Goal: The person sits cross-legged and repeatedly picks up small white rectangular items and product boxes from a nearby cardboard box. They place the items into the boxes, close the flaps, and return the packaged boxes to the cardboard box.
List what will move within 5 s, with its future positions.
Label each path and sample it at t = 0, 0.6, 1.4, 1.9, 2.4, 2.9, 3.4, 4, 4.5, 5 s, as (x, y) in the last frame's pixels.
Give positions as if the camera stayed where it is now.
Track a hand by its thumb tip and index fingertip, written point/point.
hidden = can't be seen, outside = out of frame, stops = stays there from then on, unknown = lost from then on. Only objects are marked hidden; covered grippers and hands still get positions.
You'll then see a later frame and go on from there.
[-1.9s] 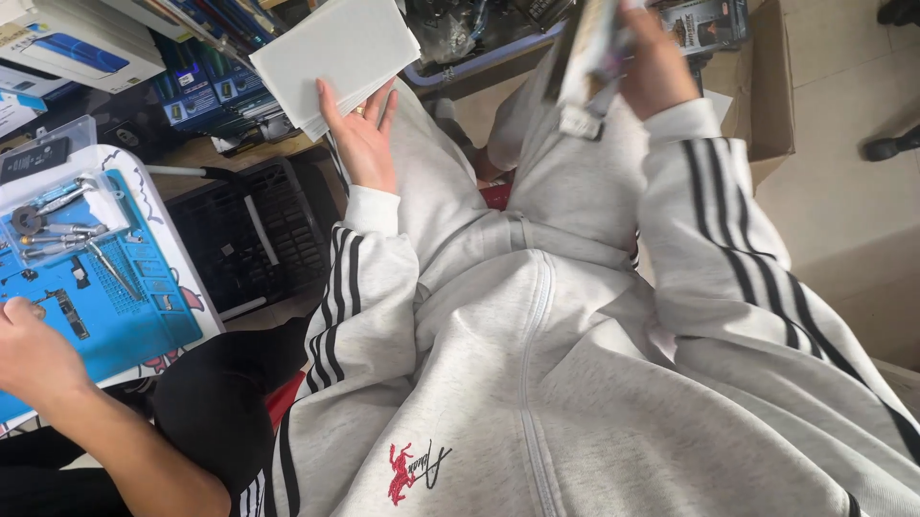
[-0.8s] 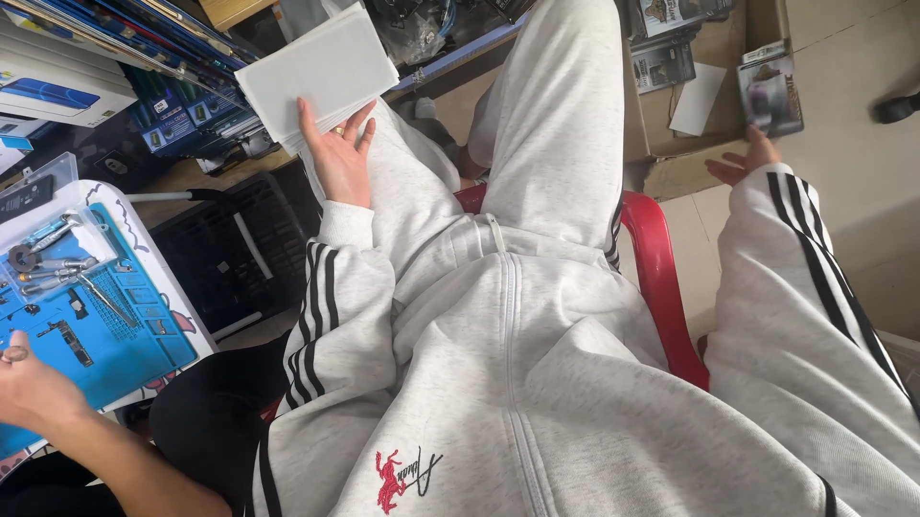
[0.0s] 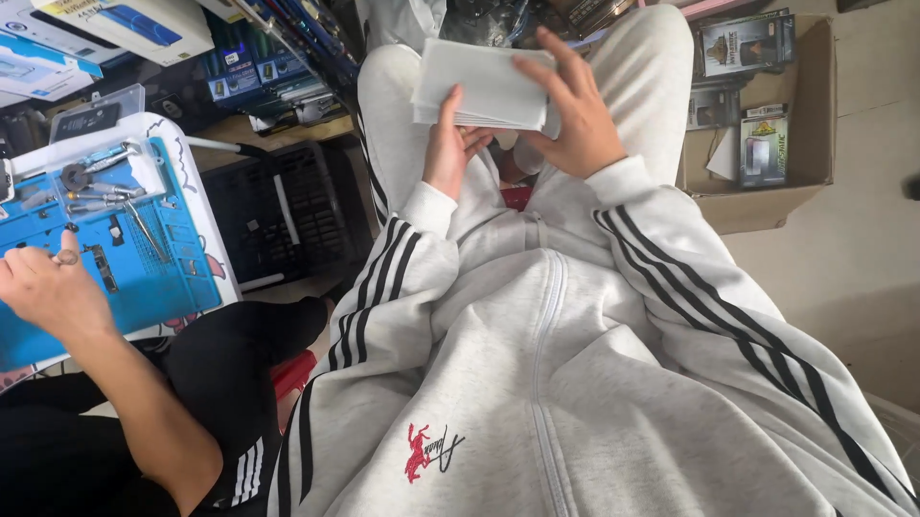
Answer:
stack of white sleeves: (483, 86) (525, 72) (516, 115) (513, 108) (510, 106) (513, 102) (517, 119) (518, 137) (501, 147) (486, 117)
single white sleeve: hidden hidden hidden hidden hidden hidden (520, 108) (521, 129) (524, 121) (536, 108)
left hand: (458, 90)/(474, 89) (462, 91)/(491, 117) (515, 156)/(505, 81) (512, 153)/(494, 73) (508, 151)/(491, 80) (506, 148)/(486, 79) (516, 127)/(496, 98) (491, 94)/(550, 137) (491, 97)/(531, 108) (463, 90)/(468, 83)
right hand: (526, 129)/(518, 61) (553, 86)/(548, 77) (527, 111)/(540, 130) (533, 99)/(533, 85) (541, 93)/(552, 90) (551, 82)/(558, 80) (540, 98)/(535, 81) (536, 102)/(534, 78) (564, 77)/(567, 80) (581, 68)/(580, 67)

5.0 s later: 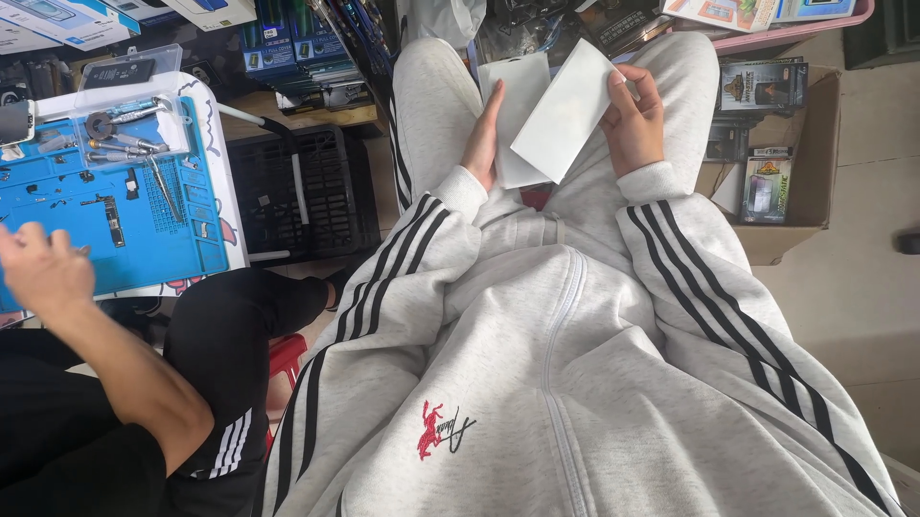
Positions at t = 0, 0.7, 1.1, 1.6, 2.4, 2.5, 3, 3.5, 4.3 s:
stack of white sleeves: (515, 115) (515, 129) (529, 151) stops
single white sleeve: (565, 111) (549, 124) (548, 134) (550, 144) (558, 143) (555, 140) (550, 140) (548, 145) (543, 135)
black screen protector with gold print: hidden hidden hidden hidden (606, 73) (604, 72) (689, 47) (598, 90) (581, 78)
left hand: (498, 84)/(500, 81) (508, 96)/(510, 72) (556, 118)/(557, 130) (563, 138)/(560, 138) (563, 140)/(564, 141) (562, 137)/(560, 143) (554, 130)/(552, 141) (558, 125)/(537, 152) (545, 115)/(528, 142)
right hand: (614, 76)/(612, 76) (597, 82)/(591, 82) (592, 83)/(589, 84) (589, 91)/(589, 107) (630, 65)/(613, 64) (615, 72)/(603, 73) (738, 45)/(732, 46) (636, 63)/(616, 71) (601, 86)/(586, 54)

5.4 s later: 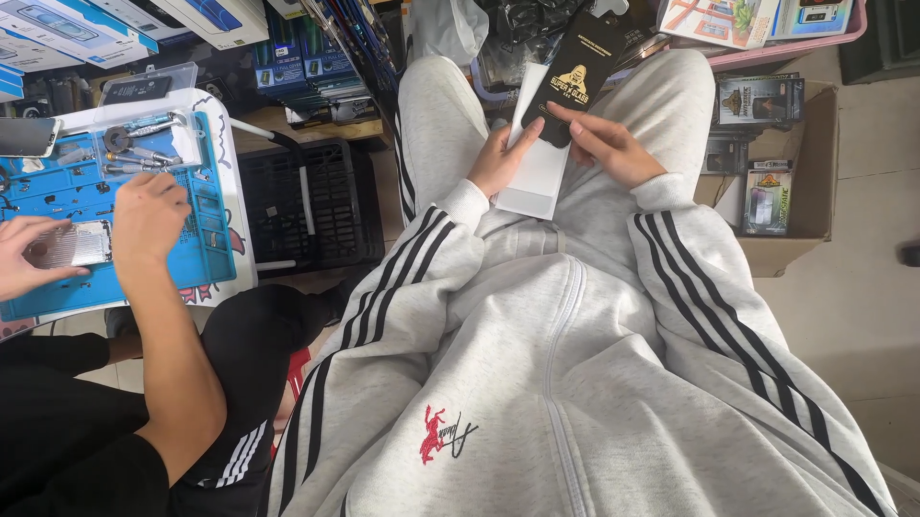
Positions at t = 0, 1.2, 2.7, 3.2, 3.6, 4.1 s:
black screen protector with gold print: (574, 83) (578, 85) (590, 105) (580, 91) (586, 99) (576, 86)
left hand: (540, 121)/(518, 150) (542, 126)/(540, 147) (553, 139)/(541, 163) (545, 128)/(533, 154) (549, 134)/(539, 157) (540, 124)/(549, 134)
right hand: (572, 129)/(550, 107) (589, 103)/(565, 82) (625, 76)/(634, 35) (566, 127)/(543, 109) (616, 84)/(581, 73) (579, 114)/(563, 82)

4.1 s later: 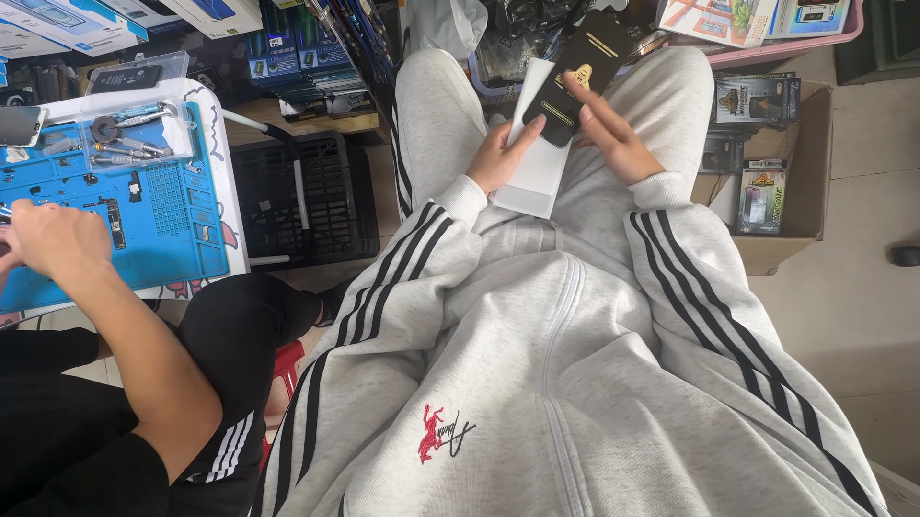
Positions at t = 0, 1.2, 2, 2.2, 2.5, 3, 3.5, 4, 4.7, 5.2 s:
stack of white sleeves: (532, 161) (528, 152) (531, 161) (531, 160) (523, 149) (525, 150) (526, 151) (527, 153) (526, 152) (492, 131)
single white sleeve: (542, 141) (534, 134) (542, 142) (542, 141) (538, 154) (545, 161) (548, 162) (547, 165) (548, 167) (521, 146)
black screen protector with gold print: (578, 82) (564, 68) (593, 91) (594, 91) (575, 107) (637, 58) (628, 58) (609, 71) (594, 81) (551, 49)
left hand: (541, 119)/(549, 130) (533, 110)/(526, 140) (560, 137)/(560, 140) (556, 127)/(537, 151) (546, 115)/(547, 119) (549, 126)/(538, 149) (551, 127)/(535, 152) (552, 128)/(561, 131) (551, 127)/(562, 130) (515, 105)/(531, 103)
right hand: (582, 110)/(566, 77) (572, 121)/(545, 121) (595, 98)/(589, 88) (596, 97)/(604, 109) (569, 108)/(571, 112) (639, 75)/(642, 61) (626, 80)/(633, 82) (610, 91)/(610, 86) (597, 96)/(598, 93) (574, 28)/outside

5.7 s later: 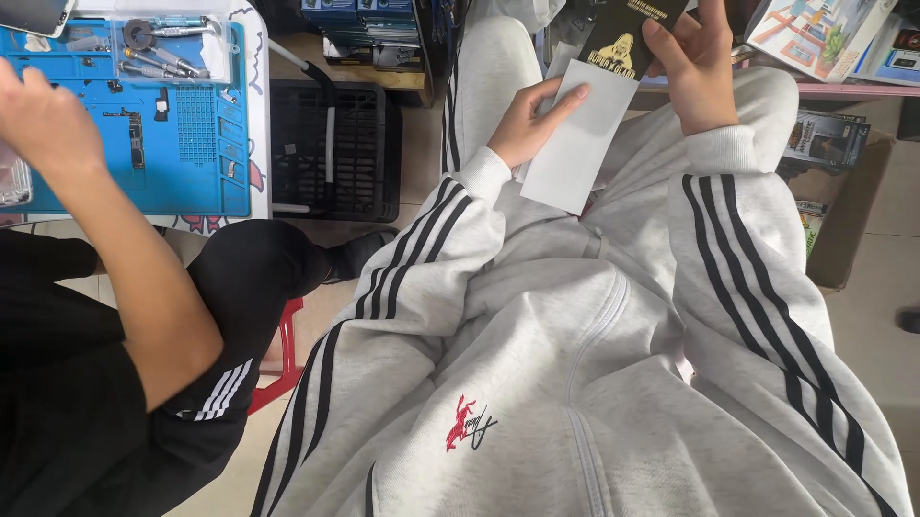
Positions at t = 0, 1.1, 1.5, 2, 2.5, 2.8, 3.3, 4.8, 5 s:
stack of white sleeves: (553, 115) (566, 119) (573, 118) (569, 129) (564, 101) (580, 120) (597, 141) stops
single white sleeve: (578, 138) (575, 141) (583, 144) (612, 118) (680, 94) (645, 96) hidden hidden hidden
left hand: (585, 90)/(599, 88) (588, 88)/(598, 95) (595, 94)/(606, 100) (598, 100)/(599, 117) (574, 76)/(582, 76) (589, 99)/(601, 94) (611, 120)/(624, 113) (608, 129)/(626, 121) (612, 130)/(631, 105)
right hand: (647, 24)/outside (607, 106)/(607, 86) (624, 98)/(621, 88) (654, 83)/(648, 90) (711, 81)/(710, 70) (642, 103)/(636, 90) (623, 104)/(611, 94) (637, 100)/(639, 93) (636, 99)/(641, 96)

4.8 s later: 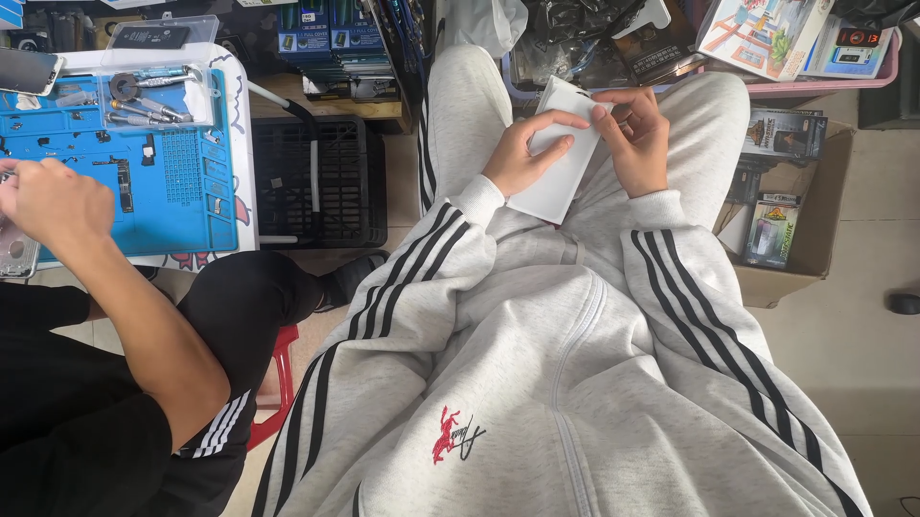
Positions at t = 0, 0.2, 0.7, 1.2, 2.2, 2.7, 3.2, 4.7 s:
stack of white sleeves: (555, 151) (556, 151) (559, 152) (573, 145) (570, 133) (550, 117) (551, 127) (573, 163)
single white sleeve: hidden hidden hidden hidden (630, 92) (774, 133) (796, 249) (740, 224)
left hand: (570, 138)/(586, 129) (574, 138)/(589, 114) (576, 135)/(578, 84) (576, 131)/(574, 89) (570, 117)/(573, 97) (550, 99)/(547, 84) (551, 110)/(549, 101) (588, 152)/(590, 141)
right hand: (595, 109)/(597, 103) (595, 108)/(599, 106) (598, 106)/(601, 106) (628, 90)/(629, 92) (611, 107)/(623, 89) (785, 127)/(814, 98) (795, 259)/(801, 265) (633, 101)/(630, 126)

